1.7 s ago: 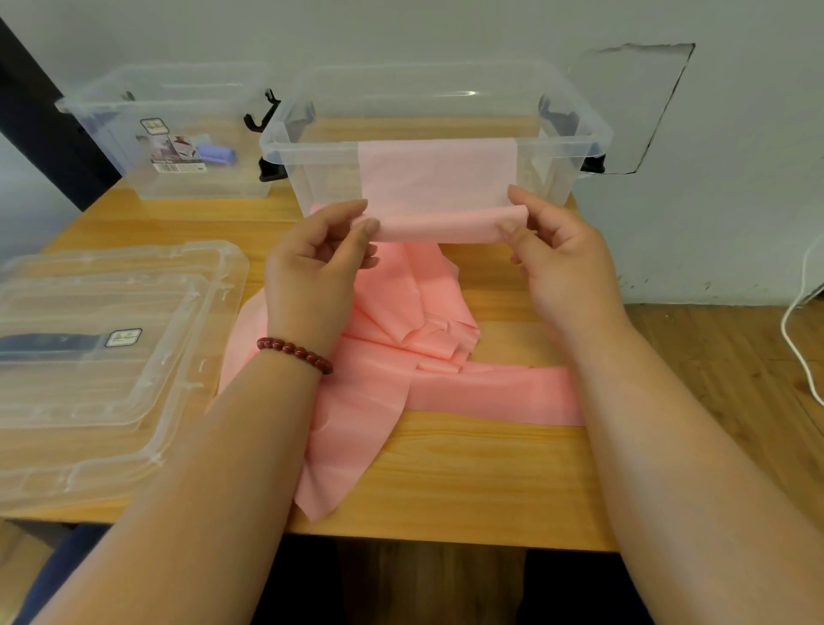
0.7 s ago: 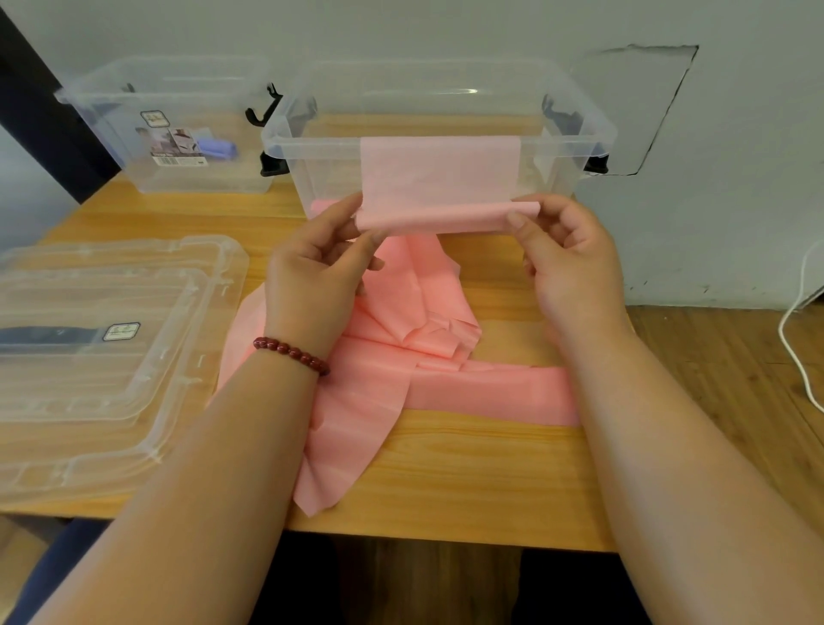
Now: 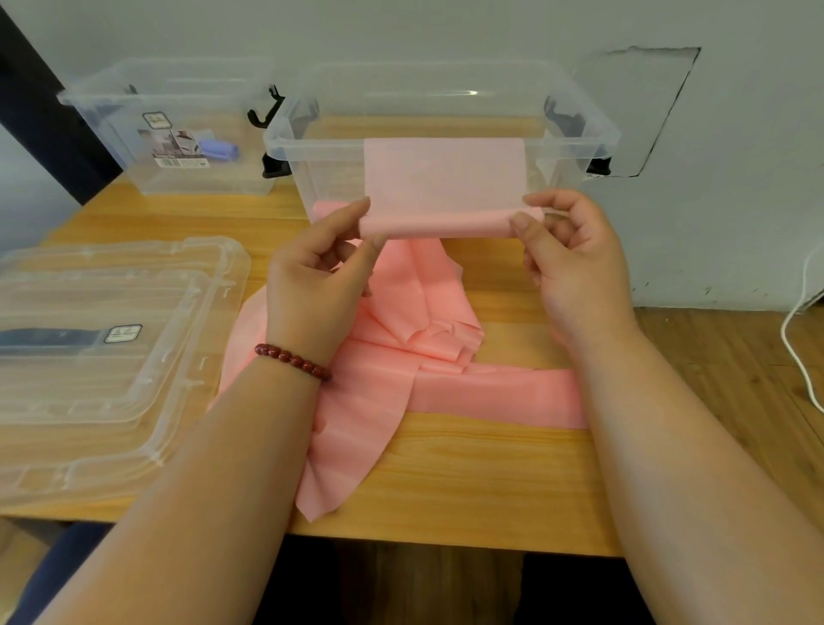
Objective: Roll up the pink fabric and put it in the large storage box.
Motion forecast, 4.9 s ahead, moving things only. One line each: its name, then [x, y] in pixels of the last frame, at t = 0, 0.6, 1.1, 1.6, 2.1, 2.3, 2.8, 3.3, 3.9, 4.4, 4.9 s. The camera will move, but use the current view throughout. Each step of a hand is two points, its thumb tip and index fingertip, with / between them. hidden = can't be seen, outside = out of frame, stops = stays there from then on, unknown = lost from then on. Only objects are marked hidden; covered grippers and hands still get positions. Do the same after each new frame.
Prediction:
left hand: [372, 233]/[364, 198] [378, 231]/[363, 201] [369, 222]/[360, 214] [368, 228]/[363, 201] [368, 224]/[361, 202] [368, 220]/[359, 207] [375, 223]/[362, 218] [374, 228]/[362, 195] [366, 225]/[363, 208] [373, 225]/[366, 223] [370, 231]/[360, 213]
right hand: [517, 211]/[523, 198] [512, 214]/[520, 202] [511, 214]/[512, 202] [514, 213]/[524, 199] [505, 221]/[515, 201] [508, 217]/[526, 192] [501, 229]/[518, 200] [510, 218]/[510, 201] [511, 216]/[518, 210] [504, 220]/[511, 217] [514, 223]/[515, 208]

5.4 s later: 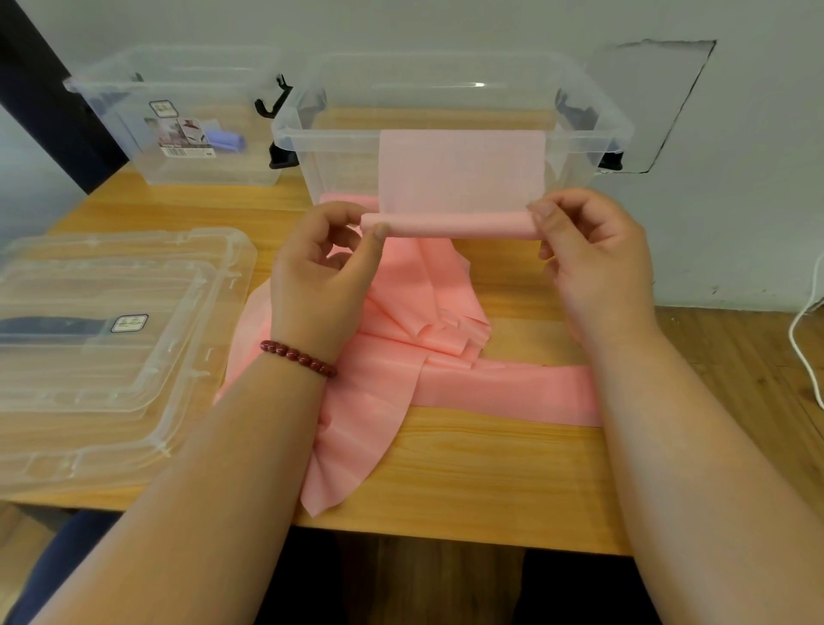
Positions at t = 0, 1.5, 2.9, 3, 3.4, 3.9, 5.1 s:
pink fabric strip: [460, 211] [470, 204] stops
left hand: [377, 224]/[372, 216] [393, 228]/[382, 195] [390, 228]/[382, 186] [386, 230]/[380, 189] [382, 221]/[376, 191] [396, 231]/[389, 209] [386, 231]/[371, 185]
right hand: [533, 201]/[533, 203] [537, 204]/[543, 186] [531, 214]/[537, 194] [532, 212]/[535, 192] [532, 202]/[541, 188] [535, 204]/[540, 200] [519, 217]/[544, 184]

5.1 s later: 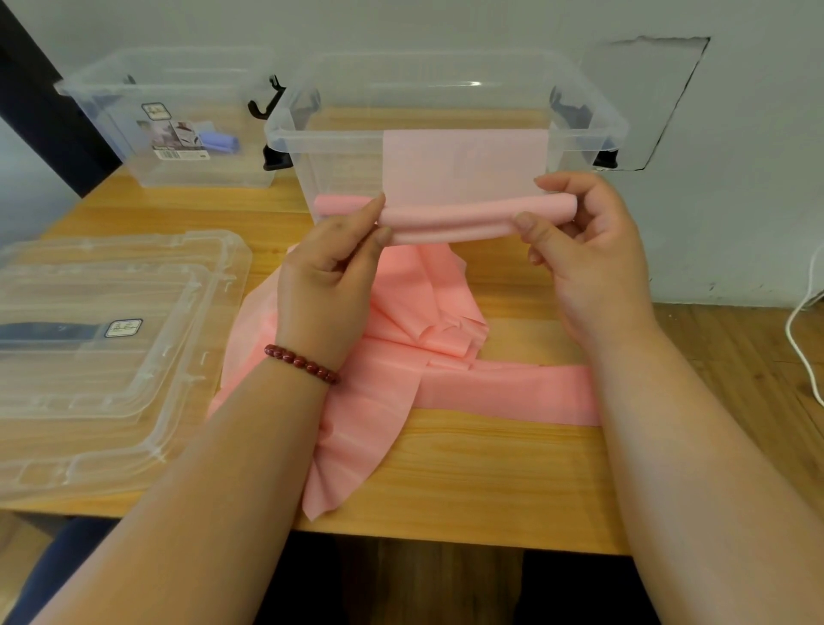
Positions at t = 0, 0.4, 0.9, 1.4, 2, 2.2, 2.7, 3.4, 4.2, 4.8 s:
left hand: [380, 232]/[365, 187] [384, 233]/[361, 185] [379, 221]/[376, 193] [379, 222]/[377, 201] [378, 218]/[370, 200] [373, 220]/[373, 187] [375, 219]/[372, 200] [379, 218]/[366, 193] [372, 212]/[369, 186] [351, 185]/[357, 170]
right hand: [513, 217]/[538, 183] [523, 212]/[532, 178] [526, 203]/[532, 181] [530, 203]/[538, 192] [517, 213]/[530, 189] [519, 211]/[531, 191] [524, 204]/[530, 181] [528, 202]/[535, 193] [508, 218]/[522, 208] [507, 219]/[518, 207]

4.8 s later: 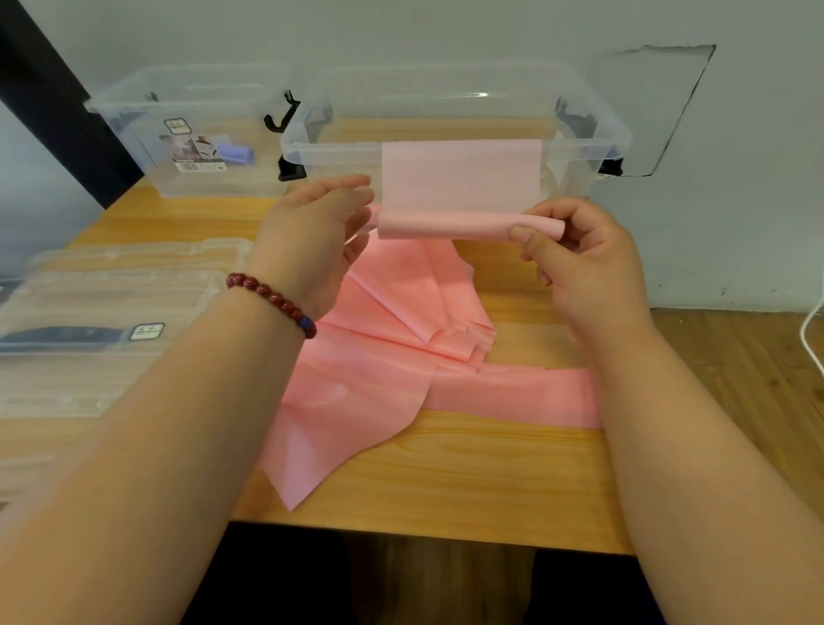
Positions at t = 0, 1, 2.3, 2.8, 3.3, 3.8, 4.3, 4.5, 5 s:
left hand: [364, 195]/[369, 181] [404, 240]/[429, 234] [405, 240]/[412, 221] [395, 230]/[395, 214] [389, 223]/[392, 199] [390, 223]/[389, 194] [394, 216]/[388, 202] [389, 213]/[382, 192] [400, 228]/[393, 191]
right hand: [513, 227]/[524, 216] [508, 230]/[520, 221] [513, 225]/[526, 207] [503, 236]/[522, 205] [502, 238]/[522, 198] [517, 217]/[534, 185] [514, 224]/[528, 211] [517, 217]/[537, 190] [513, 229]/[539, 194]

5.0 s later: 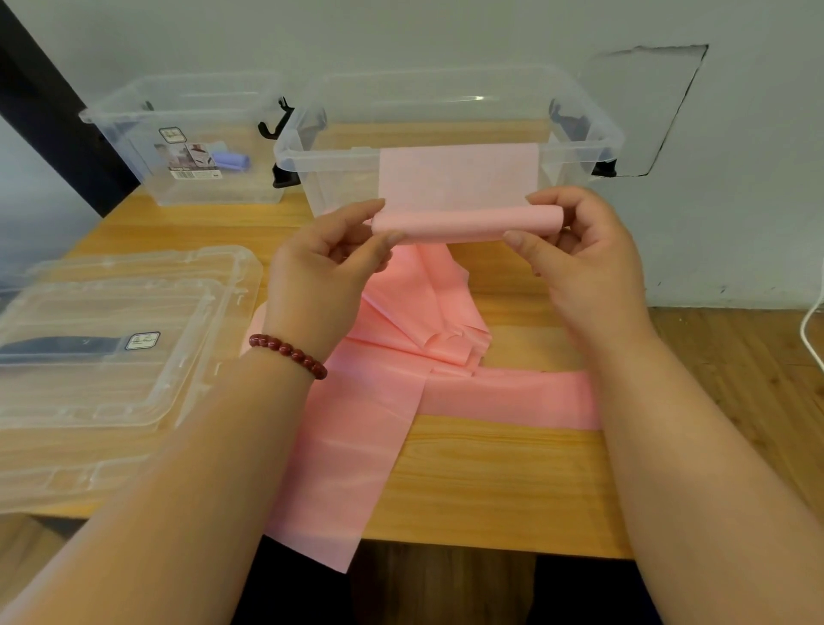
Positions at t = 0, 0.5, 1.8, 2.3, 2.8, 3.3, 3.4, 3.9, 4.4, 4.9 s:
pink fabric strip: [462, 213] [462, 212] [468, 209] [475, 211] [476, 204] [474, 206] [476, 205] [478, 207] [470, 209] [452, 215]
left hand: [392, 234]/[384, 198] [390, 236]/[377, 186] [389, 230]/[384, 193] [400, 231]/[397, 197] [405, 220]/[399, 183] [399, 219]/[392, 203] [402, 217]/[398, 209] [380, 183]/[375, 160] [405, 188]/[402, 188] [379, 184]/[379, 180]
right hand: [505, 233]/[530, 198] [514, 223]/[536, 201] [519, 218]/[531, 207] [534, 210]/[539, 198] [536, 208]/[547, 198] [536, 214]/[539, 193] [537, 207]/[542, 198] [534, 220]/[534, 206] [528, 221]/[527, 208] [504, 231]/[505, 216]

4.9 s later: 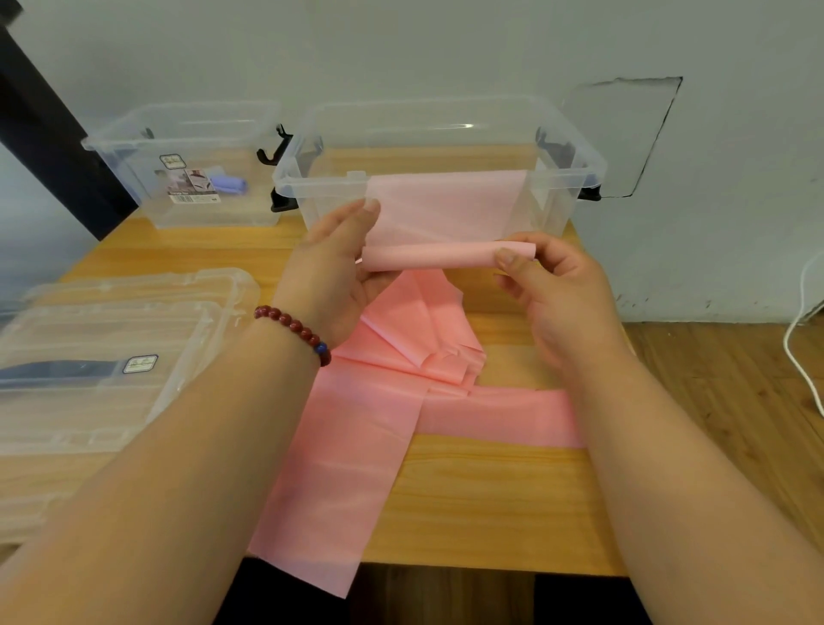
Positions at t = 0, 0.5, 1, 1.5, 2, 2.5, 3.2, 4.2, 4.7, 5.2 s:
pink fabric strip: [447, 240] [449, 243] [453, 240] [453, 237] [460, 243] [452, 236] [452, 246] [450, 223] [450, 220] [452, 206]
left hand: [377, 211]/[376, 207] [397, 262]/[396, 238] [401, 271]/[395, 235] [395, 267]/[387, 227] [400, 260]/[403, 242] [389, 256]/[391, 233] [384, 264]/[380, 231] [381, 225]/[371, 214] [367, 221]/[363, 200] [369, 199]/[360, 190]
right hand: [497, 255]/[498, 241] [500, 248]/[510, 234] [507, 246]/[509, 238] [503, 250]/[514, 238] [514, 235]/[512, 230] [502, 231]/[502, 232] [504, 265]/[509, 249] [520, 203]/[521, 220] [506, 226]/[513, 196] [512, 206]/[520, 186]

